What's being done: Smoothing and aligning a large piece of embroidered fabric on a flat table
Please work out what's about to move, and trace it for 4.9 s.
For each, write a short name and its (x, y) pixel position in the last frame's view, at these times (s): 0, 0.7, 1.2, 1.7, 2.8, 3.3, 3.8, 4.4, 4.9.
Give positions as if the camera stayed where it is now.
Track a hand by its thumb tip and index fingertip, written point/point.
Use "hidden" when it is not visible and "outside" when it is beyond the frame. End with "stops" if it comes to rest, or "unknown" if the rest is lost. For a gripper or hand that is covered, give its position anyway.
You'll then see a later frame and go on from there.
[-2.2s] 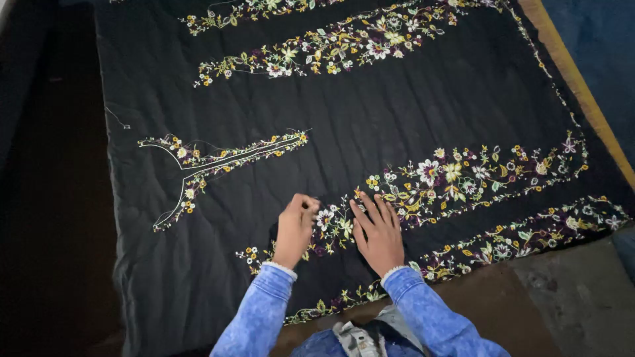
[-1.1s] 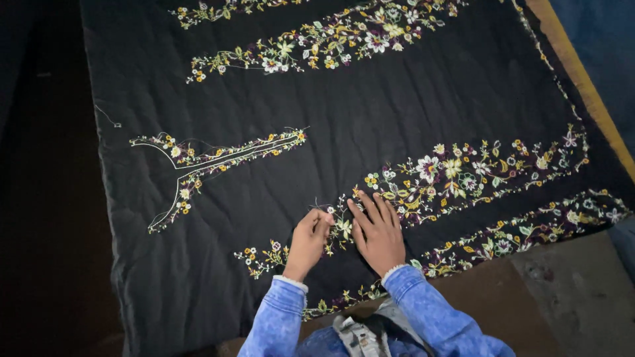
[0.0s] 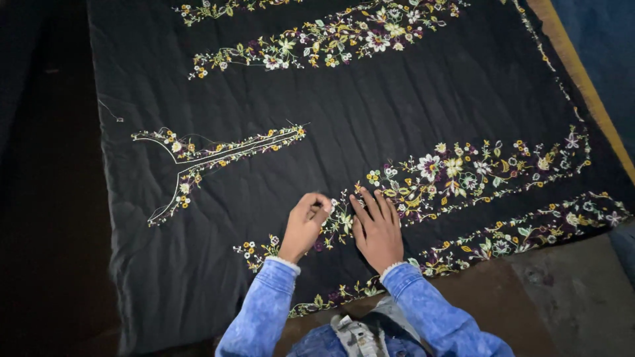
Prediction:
bunch of loose thread ends: (330, 206) hidden hidden hidden (305, 215) hidden hidden hidden hidden
left hand: (328, 209)/(329, 206) (307, 227)/(314, 228) (327, 227)/(331, 221) (333, 235)/(327, 234) (315, 231)/(316, 236) (311, 247)/(314, 242) (328, 227)/(332, 222) (330, 238)/(325, 230) (330, 223)/(330, 222)

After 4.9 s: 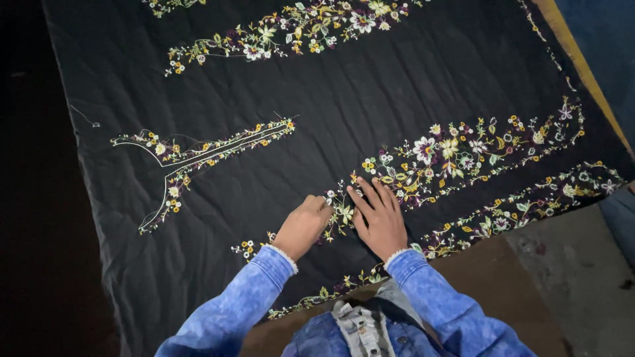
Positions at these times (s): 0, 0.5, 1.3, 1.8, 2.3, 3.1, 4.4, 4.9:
left hand: (327, 215)/(327, 214) (335, 223)/(327, 226) (319, 216)/(317, 219) (301, 238)/(304, 230) (342, 195)/(339, 186) (325, 242)/(313, 219) (343, 198)/(338, 200) (233, 229)/(234, 228)

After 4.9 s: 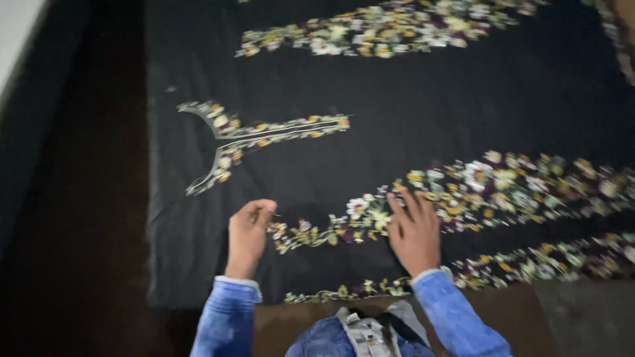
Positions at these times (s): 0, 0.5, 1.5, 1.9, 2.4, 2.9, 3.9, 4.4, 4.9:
bunch of loose thread ends: (276, 214) (85, 270) hidden hidden hidden hidden hidden hidden hidden
left hand: (273, 205)/(274, 205) (71, 289)/(65, 270) (353, 235)/(354, 219) (342, 215)/(341, 218) (347, 226)/(344, 215) (350, 232)/(348, 235) (362, 239)/(363, 241) (362, 231)/(362, 228) (368, 229)/(368, 229)

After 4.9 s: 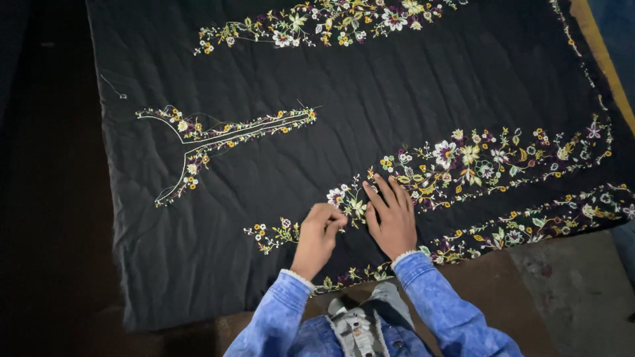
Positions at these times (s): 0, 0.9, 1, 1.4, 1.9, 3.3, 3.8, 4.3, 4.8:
left hand: (344, 220)/(344, 220) (334, 228)/(338, 232) (322, 235)/(322, 243) (190, 276)/(204, 260) (69, 305)/(16, 294) (391, 207)/(378, 192) (389, 203)/(389, 201) (377, 205)/(379, 210) (407, 164)/(407, 151)
right hand: (370, 205)/(363, 184) (367, 206)/(360, 183) (369, 205)/(363, 180) (372, 205)/(366, 183) (368, 207)/(363, 186) (439, 213)/(432, 195) (422, 202)/(409, 181) (414, 203)/(402, 179) (414, 202)/(407, 190)

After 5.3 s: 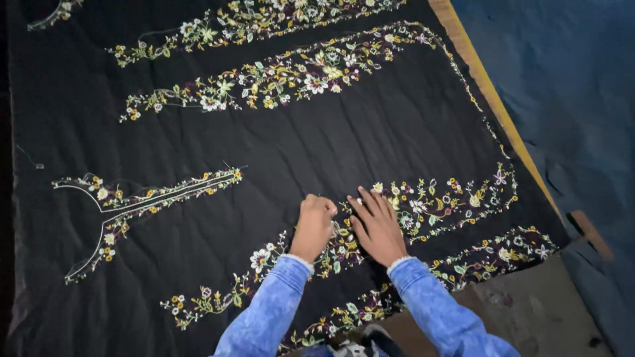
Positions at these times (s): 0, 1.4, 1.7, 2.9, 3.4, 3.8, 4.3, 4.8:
left hand: (334, 211)/(335, 213) (326, 216)/(327, 217) (330, 215)/(333, 215) (354, 237)/(349, 238) (360, 226)/(358, 230) (330, 254)/(341, 245) (318, 238)/(320, 243) (310, 245)/(315, 249)
right hand: (353, 217)/(348, 197) (357, 219)/(351, 198) (357, 220)/(352, 198) (380, 230)/(376, 209) (380, 232)/(372, 212) (382, 231)/(373, 208) (380, 233)/(370, 211) (381, 234)/(369, 212)

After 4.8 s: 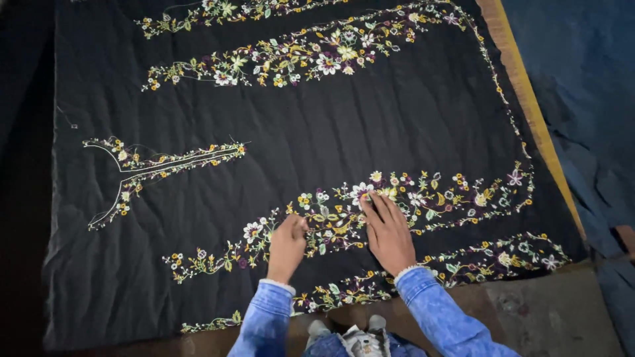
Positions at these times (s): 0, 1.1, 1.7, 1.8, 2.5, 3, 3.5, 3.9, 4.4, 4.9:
left hand: (300, 223)/(305, 228) (321, 224)/(313, 216) (303, 223)/(305, 225) (306, 223)/(311, 223) (282, 207)/(284, 208) (277, 217)/(275, 212) (269, 225)/(271, 226) (295, 234)/(297, 234) (351, 232)/(348, 226) (348, 228)/(351, 230)

